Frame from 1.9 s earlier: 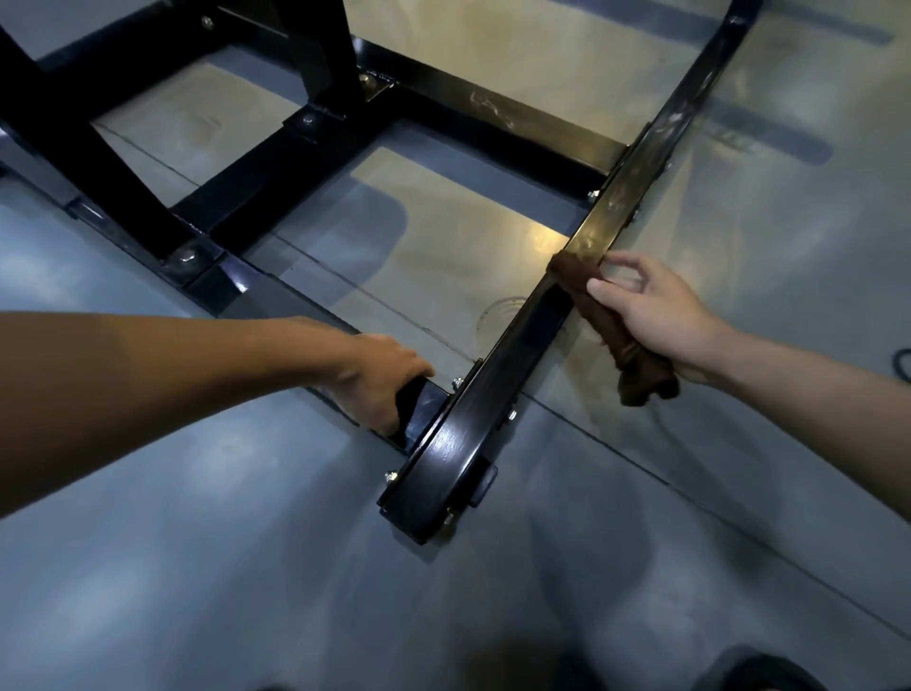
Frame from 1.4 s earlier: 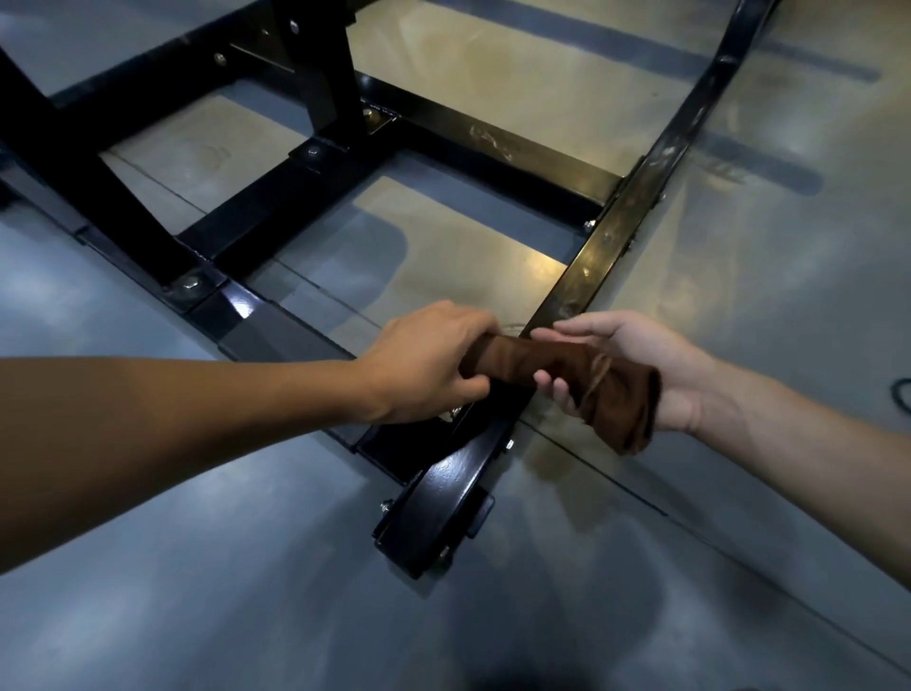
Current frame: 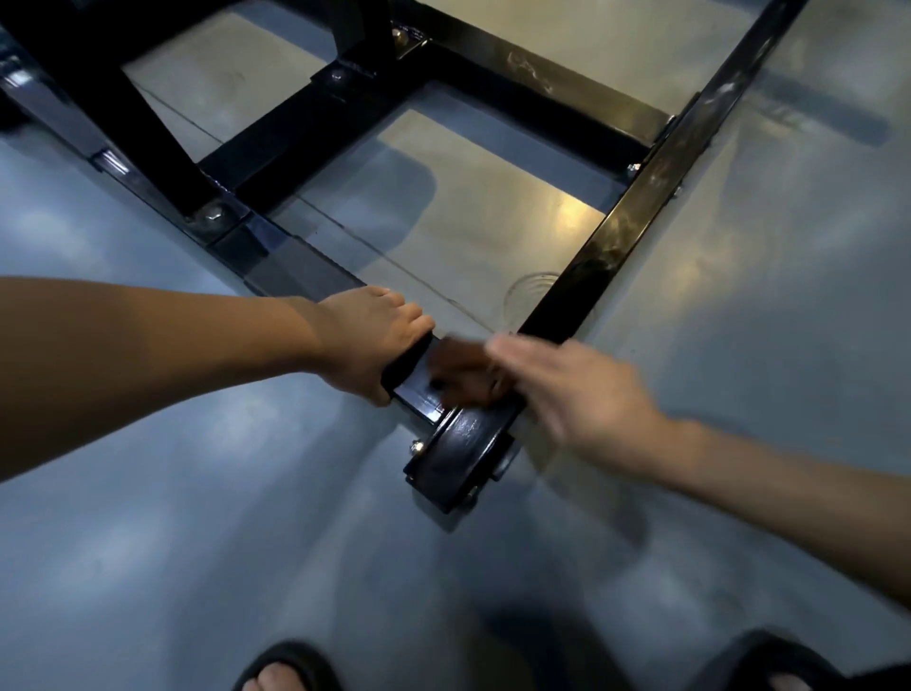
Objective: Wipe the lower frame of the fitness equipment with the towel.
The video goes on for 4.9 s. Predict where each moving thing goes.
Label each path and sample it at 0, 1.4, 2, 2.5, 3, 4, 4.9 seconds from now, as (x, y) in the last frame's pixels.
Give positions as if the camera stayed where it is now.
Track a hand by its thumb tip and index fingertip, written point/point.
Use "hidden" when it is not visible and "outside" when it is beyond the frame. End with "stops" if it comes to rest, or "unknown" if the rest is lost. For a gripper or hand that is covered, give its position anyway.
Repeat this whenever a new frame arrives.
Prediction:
brown towel: (473, 370) (495, 375) (470, 454) (459, 391) (538, 282) (583, 236) (582, 227)
left hand: (389, 403)/(414, 335) (389, 412)/(437, 320) (414, 425)/(458, 350) (418, 423)/(450, 357) (418, 419)/(454, 355) (555, 348)/(522, 312) (619, 307)/(577, 289)
right hand: (523, 387)/(487, 340) (549, 384)/(520, 354) (547, 450)/(492, 427) (499, 419)/(471, 381) (568, 313)/(555, 274) (618, 254)/(602, 219) (610, 254)/(594, 219)

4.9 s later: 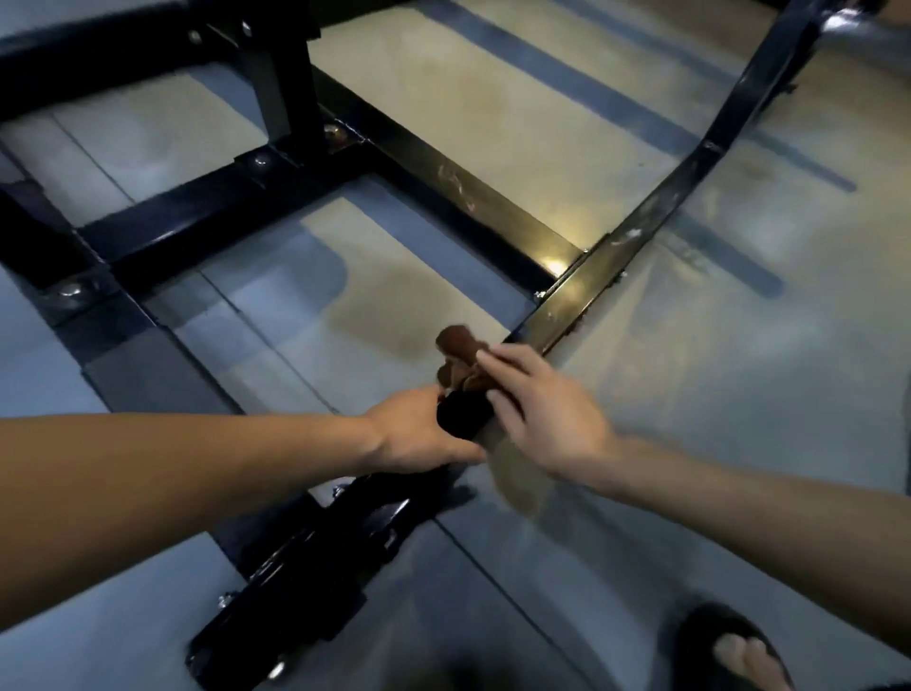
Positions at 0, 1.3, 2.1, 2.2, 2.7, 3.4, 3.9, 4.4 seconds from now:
brown towel: (465, 360) (490, 372) (545, 289) (559, 273) (517, 328) (560, 278) (513, 328) (550, 333)
left hand: (487, 455)/(455, 422) (468, 456)/(453, 424) (462, 457)/(443, 430) (461, 455)/(443, 427) (460, 454)/(448, 427) (464, 457)/(450, 433) (466, 458)/(444, 426) (504, 374)/(517, 246)
right hand: (490, 393)/(479, 353) (536, 384)/(510, 355) (579, 306)/(563, 276) (588, 287)/(583, 258) (564, 348)/(539, 317) (594, 287)/(573, 260) (556, 337)/(527, 314) (540, 306)/(522, 327)

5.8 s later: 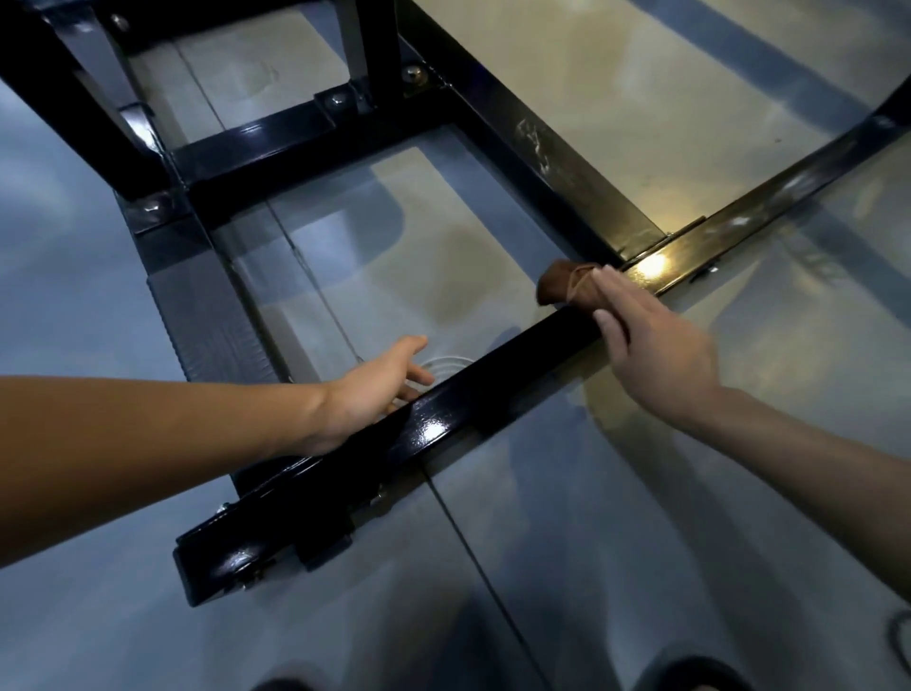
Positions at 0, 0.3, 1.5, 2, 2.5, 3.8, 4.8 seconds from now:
brown towel: (575, 288) (452, 371) (569, 305) (631, 260) (668, 247) (584, 297) (517, 330)
left hand: (420, 334)/(434, 383) (442, 312)/(454, 367) (497, 408)/(473, 391) (501, 408)/(472, 390) (503, 409)/(470, 387) (428, 359)/(434, 375) (411, 347)/(424, 346)
right hand: (600, 309)/(600, 265) (482, 399)/(469, 349) (594, 333)/(592, 297) (654, 290)/(655, 256) (702, 270)/(692, 243) (607, 329)/(606, 285) (536, 362)/(537, 319)

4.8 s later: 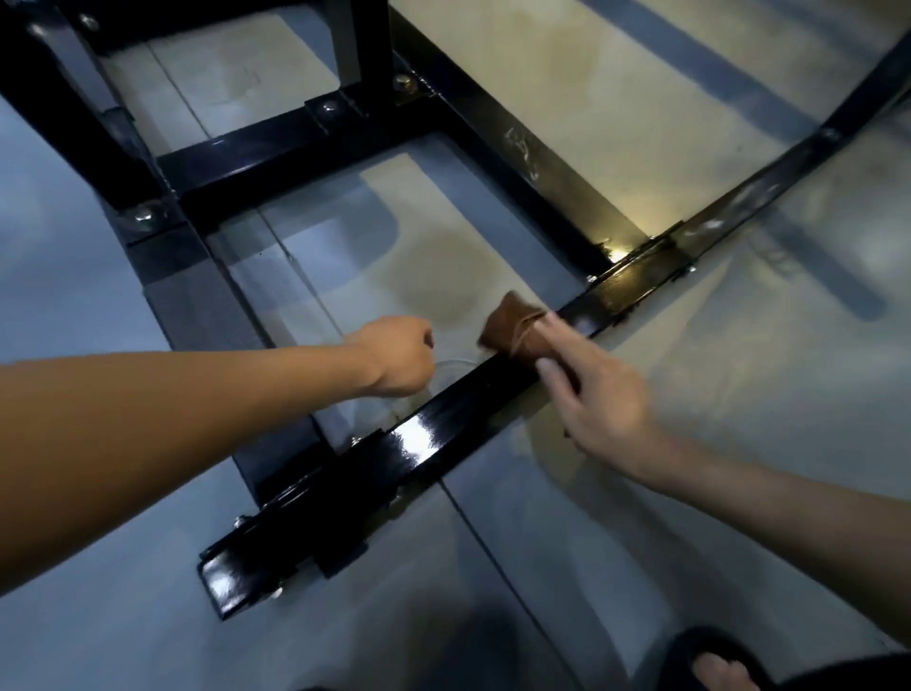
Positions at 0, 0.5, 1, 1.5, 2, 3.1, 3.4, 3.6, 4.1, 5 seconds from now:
brown towel: (521, 332) (577, 277) (659, 240) (691, 150) (631, 45) (555, 72) (552, 81) (561, 113) (541, 73) (562, 122)
left hand: (418, 352)/(428, 350) (554, 366)/(525, 342) (580, 290)/(545, 283) (625, 169)/(623, 145) (625, 111)/(602, 103) (543, 32)/(522, 43) (542, 23)/(536, 46) (520, 49)/(522, 59) (553, 55)/(556, 47) (487, 183)/(477, 167)
right hand: (542, 361)/(539, 321) (595, 290)/(585, 264) (686, 246)/(676, 227) (706, 90)/(663, 138) (635, 9)/(626, 24) (554, 8)/(539, 9) (566, 34)/(541, 24) (549, 61)/(536, 26) (557, 71)/(530, 60) (579, 116)/(559, 100)

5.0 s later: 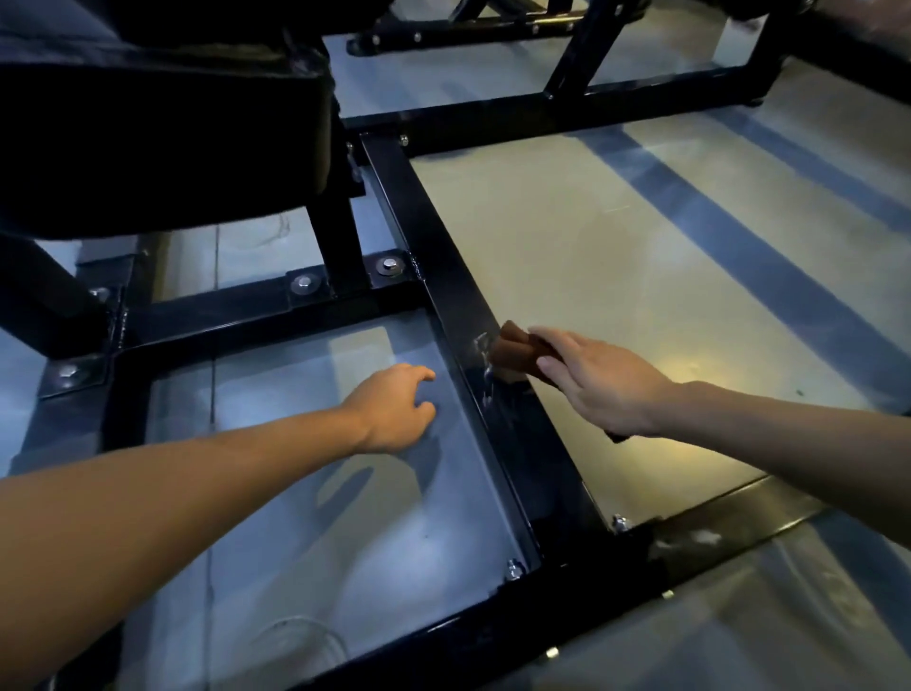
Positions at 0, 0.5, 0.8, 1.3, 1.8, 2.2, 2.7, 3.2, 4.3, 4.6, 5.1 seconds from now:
brown towel: (524, 353) (521, 426) (480, 344) (499, 413) (486, 369) (505, 402) (474, 339) (496, 385) (493, 358) (454, 292) (525, 467)
left hand: (425, 400)/(431, 372) (464, 406)/(482, 389) (466, 396)/(480, 394) (456, 378)/(479, 383) (452, 374)/(474, 382) (454, 374)/(477, 384) (454, 364)/(473, 389) (452, 379)/(474, 400) (456, 392)/(474, 403) (453, 394)/(468, 403) (477, 389)/(477, 407)
right hand: (540, 355)/(529, 326) (573, 475)/(526, 440) (491, 352)/(467, 321) (531, 433)/(498, 391) (496, 391)/(472, 355) (530, 427)/(489, 379) (490, 367)/(464, 329) (518, 407)/(484, 364) (513, 378)/(481, 343) (474, 313)/(445, 285) (575, 492)/(507, 470)

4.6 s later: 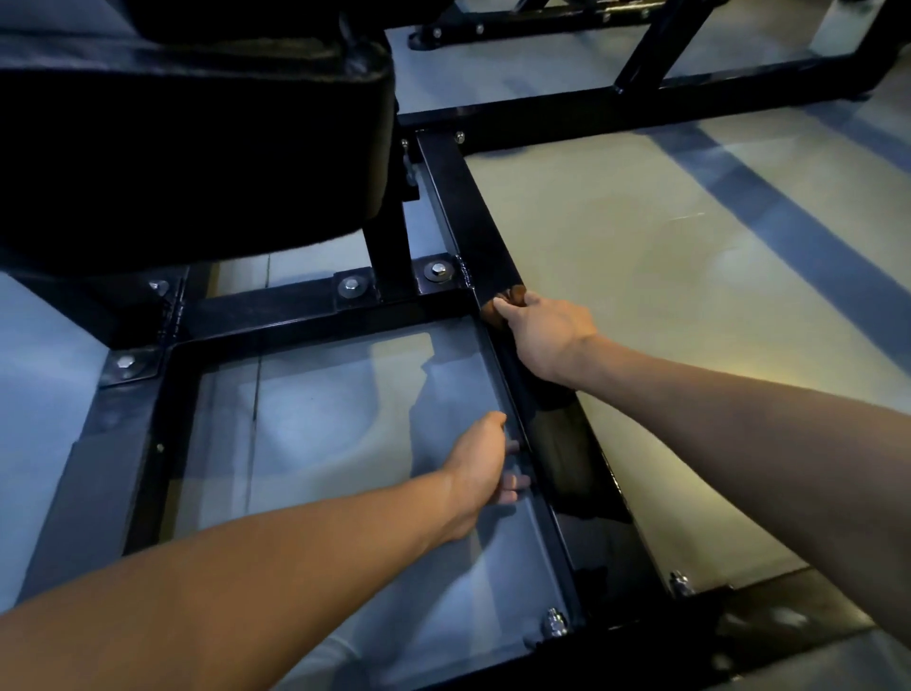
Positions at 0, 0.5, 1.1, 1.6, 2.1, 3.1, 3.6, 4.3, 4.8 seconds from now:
brown towel: (505, 303) (574, 508) (552, 389) (636, 558) (550, 394) (601, 524) (655, 486) (607, 414) (602, 380)
left hand: (498, 417)/(514, 427) (526, 417)/(523, 432) (522, 429)/(521, 460) (518, 424)/(529, 467) (501, 423)/(524, 458) (513, 451)/(521, 443) (539, 447)/(561, 455) (565, 464)/(583, 455) (502, 453)/(513, 463)
right hand: (525, 328)/(496, 295) (631, 543)/(553, 510) (575, 401)/(527, 387) (700, 558)/(611, 553) (570, 414)/(523, 380) (619, 556)/(569, 508) (609, 448)/(597, 495) (621, 369)/(615, 376) (579, 362)/(586, 307)

